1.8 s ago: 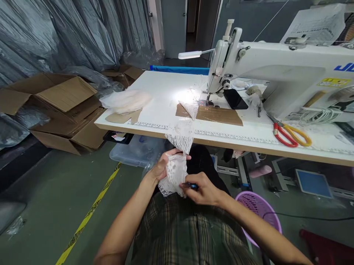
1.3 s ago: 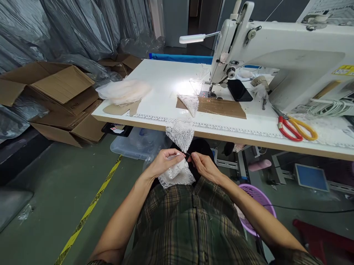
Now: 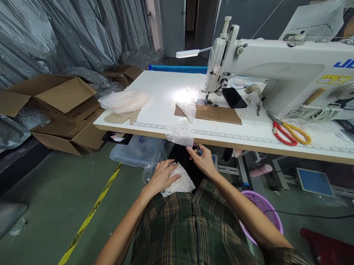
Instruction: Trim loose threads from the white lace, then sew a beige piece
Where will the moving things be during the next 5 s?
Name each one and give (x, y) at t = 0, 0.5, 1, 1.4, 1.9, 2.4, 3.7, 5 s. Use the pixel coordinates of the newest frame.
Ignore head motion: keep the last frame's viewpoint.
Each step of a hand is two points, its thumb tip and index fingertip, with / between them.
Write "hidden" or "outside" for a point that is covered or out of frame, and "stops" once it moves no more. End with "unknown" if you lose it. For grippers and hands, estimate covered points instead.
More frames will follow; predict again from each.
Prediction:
blue thread snips: (198, 149) (194, 192) (186, 157) (184, 159) (197, 154) (195, 174) (183, 162) (199, 169)
stack of white lace pieces: (178, 184) (178, 184) (178, 184) (178, 184) (178, 184) (178, 184) (178, 184) (145, 127)
white lace piece: (180, 135) (175, 176) (176, 174) (176, 173) (180, 179) hidden hidden hidden
white lace piece: (188, 111) (188, 111) (188, 111) (188, 111) (188, 111) (175, 160) (176, 175) hidden
left hand: (180, 177)/(180, 167) (184, 163)/(185, 151) (184, 161)/(185, 163) (183, 160)/(183, 164) (180, 175)/(179, 164) (167, 151)/(184, 147) (182, 164)/(181, 167) (145, 121)/(143, 115)
right hand: (188, 149)/(188, 147) (186, 197)/(186, 200) (185, 156)/(185, 165) (184, 157)/(185, 166) (186, 157)/(188, 152) (181, 176)/(185, 183) (181, 165)/(185, 170) (192, 169)/(194, 174)

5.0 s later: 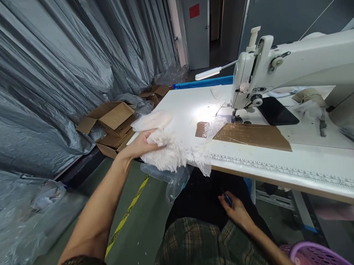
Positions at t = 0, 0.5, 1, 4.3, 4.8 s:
stack of white lace pieces: (166, 151) (178, 140) (183, 143) hidden hidden
left hand: (165, 148)/(163, 140) (168, 120)/(167, 111) (173, 153)/(180, 135) unknown

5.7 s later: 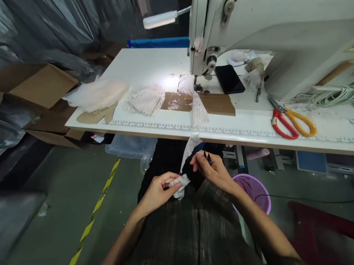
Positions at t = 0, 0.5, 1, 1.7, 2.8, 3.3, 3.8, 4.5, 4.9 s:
blue thread snips: (208, 158) (177, 175) (174, 189) (161, 172) (171, 167) (168, 174) (165, 183) (175, 191) (179, 194)
white lace piece: (180, 184) (168, 174) (167, 191) (158, 181) (161, 176) (162, 176) hidden hidden hidden
white lace piece: (191, 149) (163, 165) (163, 165) (163, 165) (163, 165) (155, 182) (149, 196) (147, 204) (158, 211)
left hand: (182, 187)/(181, 182) (166, 187)/(167, 185) (165, 191)/(171, 180) (156, 180)/(159, 179) (159, 168)/(160, 162) unknown
right hand: (196, 155)/(190, 167) (164, 178)/(167, 183) (165, 192)/(168, 198) (160, 173)/(162, 181) (164, 172)/(170, 176) unknown

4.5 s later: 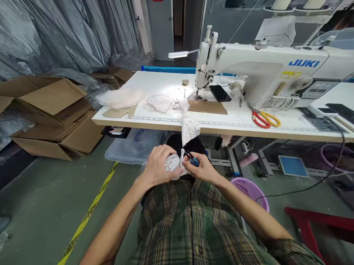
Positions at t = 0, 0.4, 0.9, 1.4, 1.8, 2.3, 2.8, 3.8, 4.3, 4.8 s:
blue thread snips: (192, 159) (195, 165) (180, 154) (179, 159) (188, 159) (194, 143) (189, 167) (178, 158) (184, 161) (193, 143)
white lace piece: (174, 163) (181, 173) (174, 169) (173, 169) (173, 166) (176, 166) hidden hidden hidden hidden
white lace piece: (190, 129) (190, 129) (190, 129) (190, 129) (190, 129) (186, 134) (175, 169) (172, 164) (172, 167) (174, 168)
white lace piece: (183, 105) (183, 105) (183, 105) (183, 105) (183, 105) (183, 105) (183, 105) (183, 105) (183, 105) (176, 134)
left hand: (185, 170)/(179, 157) (185, 161)/(181, 163) (177, 161)/(179, 164) (177, 160)/(176, 165) (176, 154)/(175, 149) (182, 148)/(180, 150) (177, 156)/(184, 157) (175, 159)/(175, 162) (175, 158)/(176, 161) (181, 143)/(178, 148)
right hand: (181, 164)/(184, 166) (186, 164)/(184, 171) (179, 153)/(180, 166) (178, 157)/(178, 168) (180, 161)/(184, 162) (185, 143)/(186, 149) (182, 171)/(178, 173) (178, 156)/(177, 165) (178, 160)/(180, 165) (185, 141)/(186, 144)

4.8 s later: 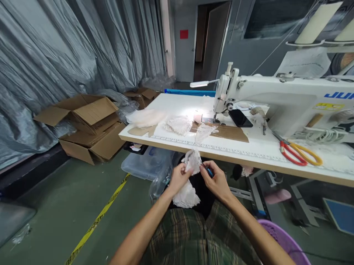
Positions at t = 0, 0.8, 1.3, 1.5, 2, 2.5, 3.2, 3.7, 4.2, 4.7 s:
blue thread snips: (209, 171) (207, 193) (210, 192) (197, 177) (193, 179) (198, 188) (208, 176) (200, 184) (191, 178) (202, 188)
white lace piece: (192, 161) (187, 203) (193, 195) (189, 191) (186, 190) (182, 194) hidden hidden hidden hidden
white lace piece: (204, 132) (204, 132) (204, 132) (204, 132) (204, 132) (204, 132) (193, 178) (190, 193) (187, 189) (186, 190)
left hand: (195, 168)/(191, 172) (194, 183)/(194, 180) (195, 184)/(194, 183) (194, 182)/(194, 183) (192, 181)/(191, 185) (190, 178)/(189, 173) (199, 185)/(197, 177) (193, 186)/(193, 185) (191, 183)/(189, 187) (190, 184)/(187, 176)
right hand: (200, 168)/(201, 170) (192, 197)/(196, 204) (199, 190)/(198, 198) (200, 176)/(195, 186) (192, 178)/(193, 188) (189, 191)/(195, 190) (199, 174)/(198, 177) (198, 185)/(196, 191) (190, 179)/(195, 190) (194, 190)/(198, 190)

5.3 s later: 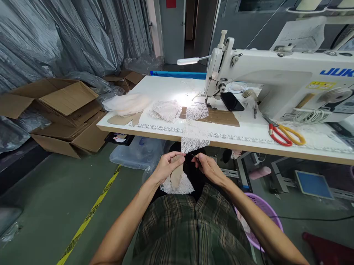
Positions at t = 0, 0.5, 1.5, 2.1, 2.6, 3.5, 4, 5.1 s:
blue thread snips: (195, 158) (181, 165) (266, 132) (194, 171) (195, 179) (183, 164) (184, 169) (199, 156)
beige fabric piece: (176, 175) (169, 186) (245, 125) (252, 124) stops
white lace piece: (194, 137) (194, 137) (190, 140) (181, 172) (177, 185) (176, 179) (177, 181) (180, 183)
white lace piece: (197, 111) (197, 111) (197, 111) (197, 111) (197, 111) (197, 111) (197, 111) (198, 148)
left hand: (186, 160)/(185, 156) (179, 168)/(179, 169) (181, 150)/(179, 151) (185, 188)/(179, 190) (182, 172)/(181, 172) (180, 170)/(181, 172) (181, 170)/(181, 173) (192, 172)/(191, 176)
right hand: (198, 156)/(192, 165) (181, 164)/(184, 174) (253, 128)/(257, 132) (186, 173)/(188, 178) (185, 180)/(184, 182) (183, 163)/(181, 173) (184, 168)/(184, 179) (188, 157)/(192, 156)

